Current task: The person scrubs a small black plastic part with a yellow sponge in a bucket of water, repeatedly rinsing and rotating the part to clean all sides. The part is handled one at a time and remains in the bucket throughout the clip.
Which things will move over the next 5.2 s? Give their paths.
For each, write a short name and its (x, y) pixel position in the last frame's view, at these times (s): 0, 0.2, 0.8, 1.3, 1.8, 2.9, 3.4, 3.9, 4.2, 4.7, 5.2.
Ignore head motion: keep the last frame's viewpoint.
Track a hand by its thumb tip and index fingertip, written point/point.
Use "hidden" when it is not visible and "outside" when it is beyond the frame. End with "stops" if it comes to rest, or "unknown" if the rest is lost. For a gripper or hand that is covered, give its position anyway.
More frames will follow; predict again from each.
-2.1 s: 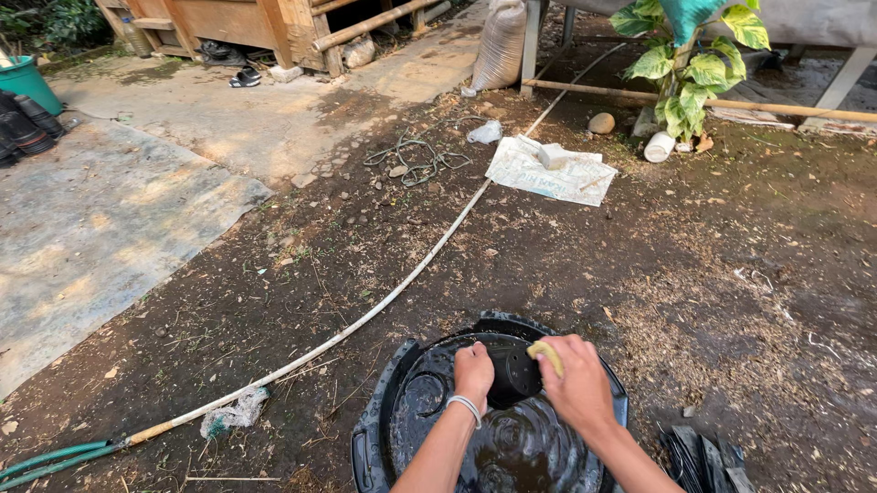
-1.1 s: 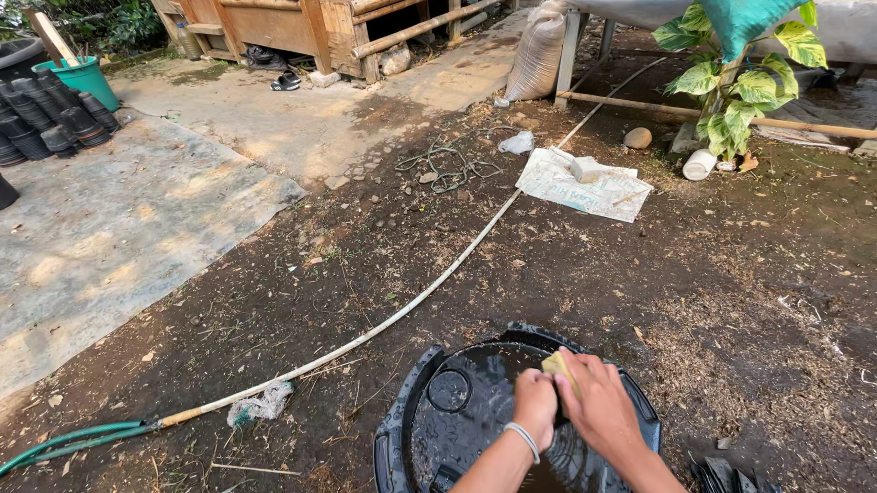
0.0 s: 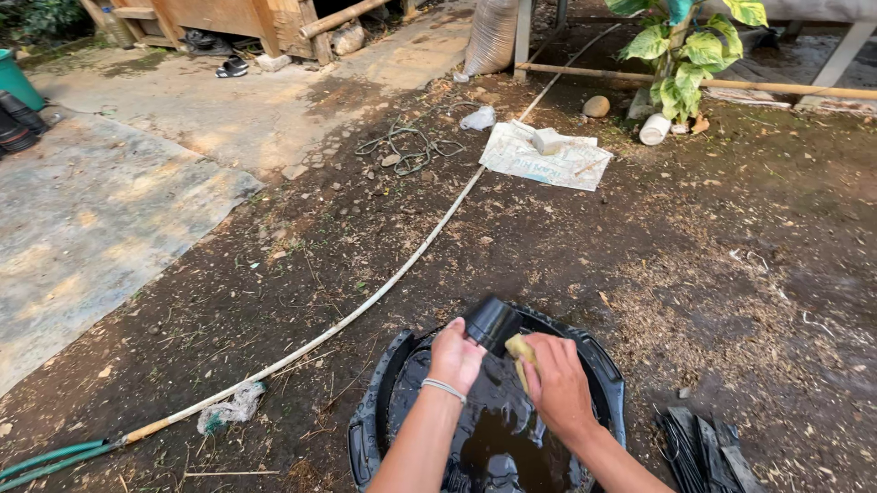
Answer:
small black plastic pot: (492, 325) (498, 335) (490, 327) (505, 349) (527, 364) (523, 384) (533, 335) (521, 330) (521, 347) (521, 340) (475, 312)
yellow sponge: (522, 356) (527, 346) (530, 350) (546, 345) (556, 339) (562, 371) (574, 347) (568, 342) (550, 344) (553, 343) (575, 338)
left hand: (460, 320)/(467, 318) (470, 323)/(483, 323) (456, 323)/(471, 314) (469, 331)/(491, 328) (507, 329)/(525, 350) (521, 337)/(512, 357) (515, 343)/(506, 334) (517, 336)/(495, 327) (541, 358)/(514, 342) (535, 356)/(506, 327) (440, 301)/(468, 305)
right hand: (524, 360)/(525, 338) (528, 352)/(537, 326) (537, 342)/(550, 327) (550, 331)/(559, 325) (549, 331)/(549, 326) (542, 360)/(541, 356) (558, 329)/(558, 326) (560, 330)/(577, 320) (544, 339)/(549, 319) (547, 338)/(553, 322) (584, 316)/(563, 324)

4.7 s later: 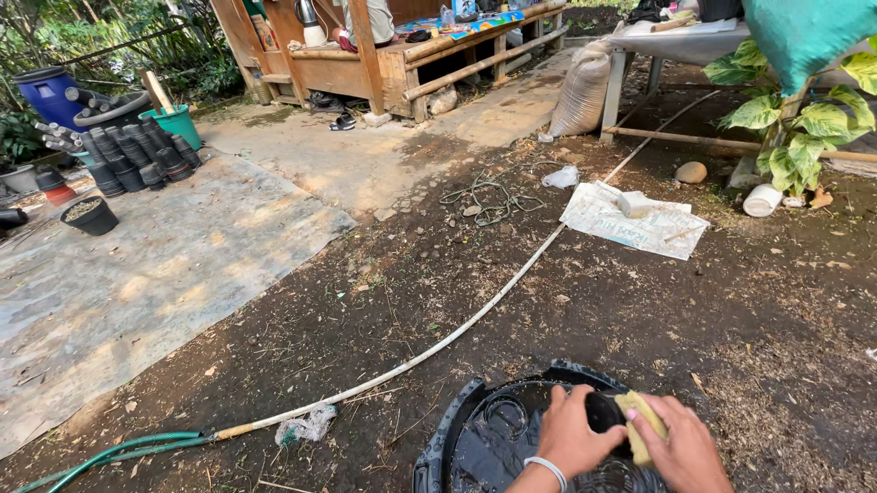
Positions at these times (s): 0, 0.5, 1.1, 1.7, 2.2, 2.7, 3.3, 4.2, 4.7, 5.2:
small black plastic pot: (606, 414) (556, 375) (584, 418) (582, 425) (580, 417) (567, 405) (516, 411) (530, 412) (595, 430) (606, 435)
yellow sponge: (640, 423) (667, 422) (624, 419) (616, 439) (620, 430) (647, 412) (619, 471) (618, 482) (620, 437) (621, 403)
left hand: (621, 434)/(589, 396) (522, 358)/(548, 367) (559, 374)/(580, 401) (561, 380)/(574, 415) (557, 373)/(572, 406) (539, 370)/(557, 397) (490, 380)/(498, 396) (496, 377)/(526, 396) (572, 393)/(589, 421) (592, 393)/(614, 430)
right hand: (634, 416)/(641, 400) (679, 399)/(653, 404) (633, 449)/(625, 393) (629, 466)/(618, 413) (623, 449)/(624, 411) (645, 422)/(660, 390) (622, 488)/(629, 446) outside/(618, 468) (623, 470)/(618, 450) (642, 445)/(628, 417)

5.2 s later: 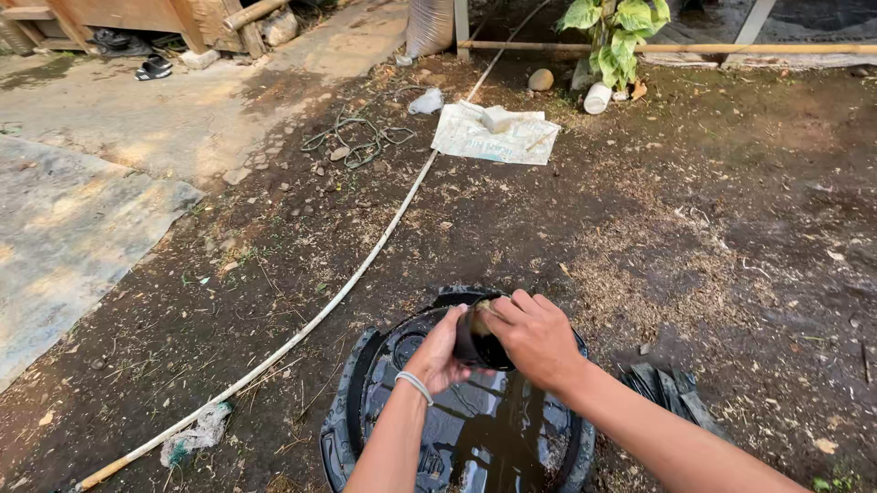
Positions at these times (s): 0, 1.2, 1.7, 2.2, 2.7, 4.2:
small black plastic pot: (478, 338) (497, 329) (485, 332) (501, 307) (493, 331) (489, 313)
yellow sponge: (482, 308) hidden hidden (522, 319) hidden (476, 322)
left hand: (461, 305)/(484, 332) (478, 294)/(498, 314) (473, 297)/(488, 328) (471, 281)/(507, 275) (474, 299)/(505, 330) (470, 288)/(497, 311)
right hand: (504, 339)/(489, 319) (494, 353)/(489, 352) (489, 344)/(489, 345) (522, 302)/(527, 302) (490, 349)/(487, 345) (485, 316)/(474, 303)

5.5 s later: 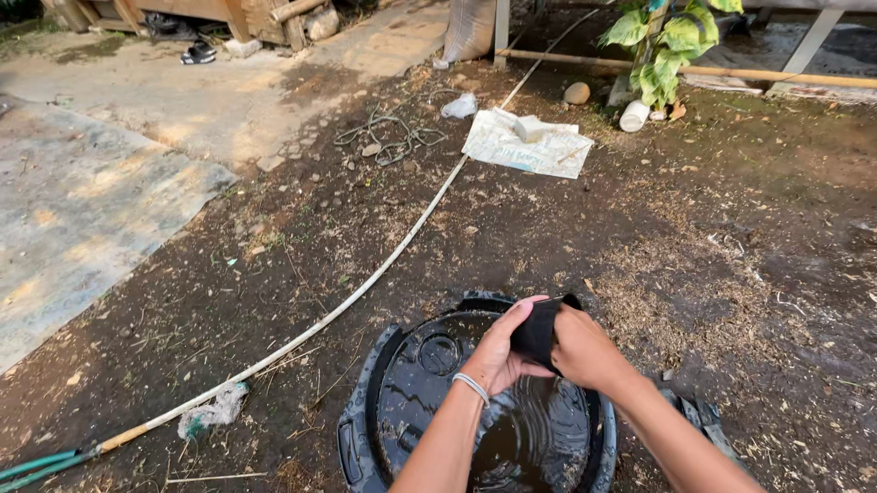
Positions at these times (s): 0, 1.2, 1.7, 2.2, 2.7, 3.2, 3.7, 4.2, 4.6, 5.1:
small black plastic pot: (543, 333) (508, 327) (515, 329) (524, 307) (522, 338) (540, 337) (526, 365) (537, 334) (494, 337) (523, 341)
yellow sponge: hidden (525, 319) (521, 315) (517, 312) (528, 333) (546, 334) (539, 334) (531, 333) (524, 332) (525, 394)
left hand: (524, 306)/(545, 304) (480, 283)/(519, 307) (503, 303)/(524, 321) (500, 291)/(530, 319) (506, 310)/(523, 336) (516, 318)/(541, 316) (528, 323)/(534, 374) (519, 309)/(541, 320) (469, 298)/(497, 304) (510, 307)/(533, 322)
right hand: (555, 341)/(543, 325) (526, 336)/(537, 319) (518, 343)/(512, 342) (529, 311)/(522, 305) (532, 336)/(540, 338) (544, 337)/(542, 337) (536, 372)/(532, 372) (545, 350)/(536, 345) (536, 339)/(523, 315) (532, 361)/(515, 352)

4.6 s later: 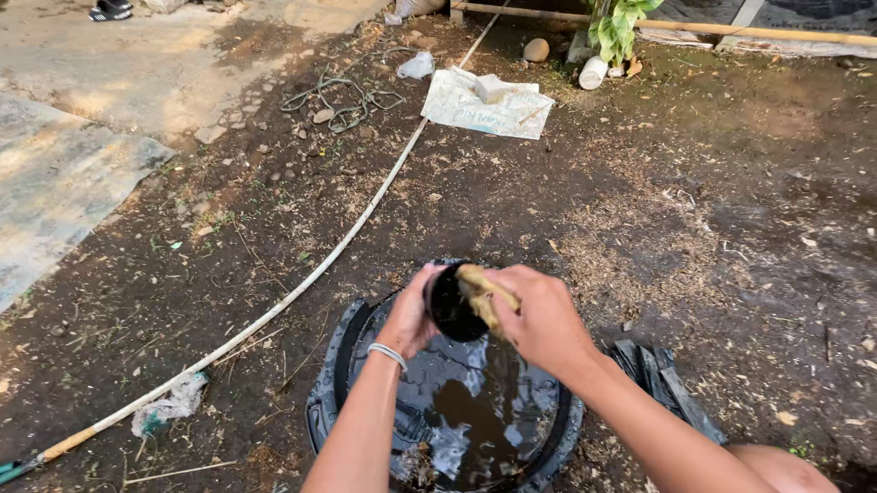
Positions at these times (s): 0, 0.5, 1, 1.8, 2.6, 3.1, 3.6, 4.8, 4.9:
small black plastic pot: (456, 301) (486, 303) (448, 347) hidden (428, 339) (421, 317) (439, 292) (459, 291) (454, 290)
yellow sponge: (484, 294) (489, 355) (493, 391) (504, 423) (509, 386) (514, 308) (512, 286) (472, 306) (474, 321)
left hand: (428, 263)/(457, 268) (470, 270)/(494, 283) (445, 326)/(414, 324) (474, 398)/(449, 379) (411, 307)/(416, 321) (385, 289)/(417, 273) (407, 266)/(429, 263) (431, 254)/(448, 269) (426, 254)/(442, 271)
right hand: (497, 301)/(483, 278) (493, 323)/(476, 315) (498, 393)/(497, 379) (490, 400)/(498, 409) (501, 369)/(494, 360) (521, 307)/(512, 300) (512, 296)/(513, 277) (492, 319)/(469, 301) (484, 331)/(462, 311)

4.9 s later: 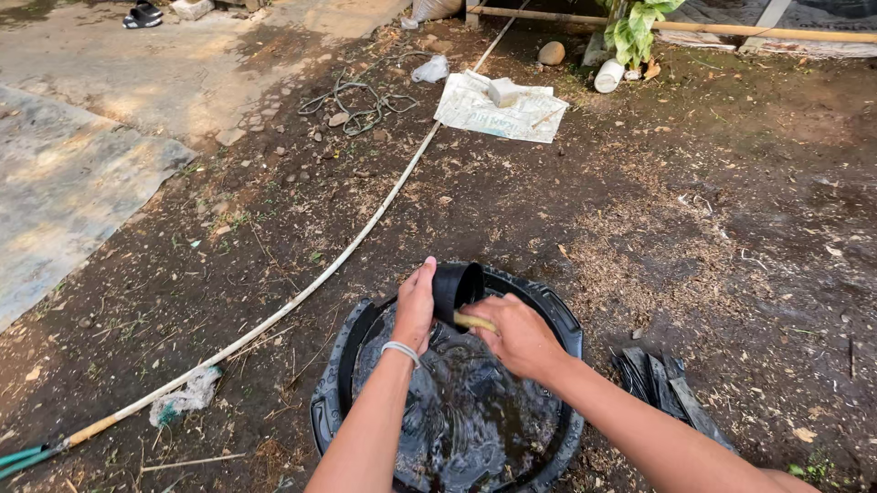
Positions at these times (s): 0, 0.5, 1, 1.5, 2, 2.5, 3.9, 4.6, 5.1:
small black plastic pot: (456, 292) (491, 298) (499, 296) (488, 290) (447, 300) (472, 303) (451, 294) (463, 294) (454, 344)
yellow sponge: (474, 322) (494, 319) (511, 317) (489, 306) (539, 271) hidden (453, 339) (482, 327) (498, 421)
left hand: (429, 256)/(445, 273) (470, 263)/(486, 282) (470, 267)/(486, 277) (454, 264)/(483, 265) (405, 277)/(441, 258) (451, 265)/(469, 267) (418, 262)/(451, 255) (438, 265)/(456, 263) (453, 323)/(431, 314)
right hand: (484, 332)/(463, 312) (503, 322)/(498, 310) (507, 296)/(495, 292) (491, 316)/(471, 304) (541, 277)/(525, 259) (487, 329)/(474, 316) (461, 351)/(432, 336) (470, 320)/(470, 325) (493, 417)/(496, 413)

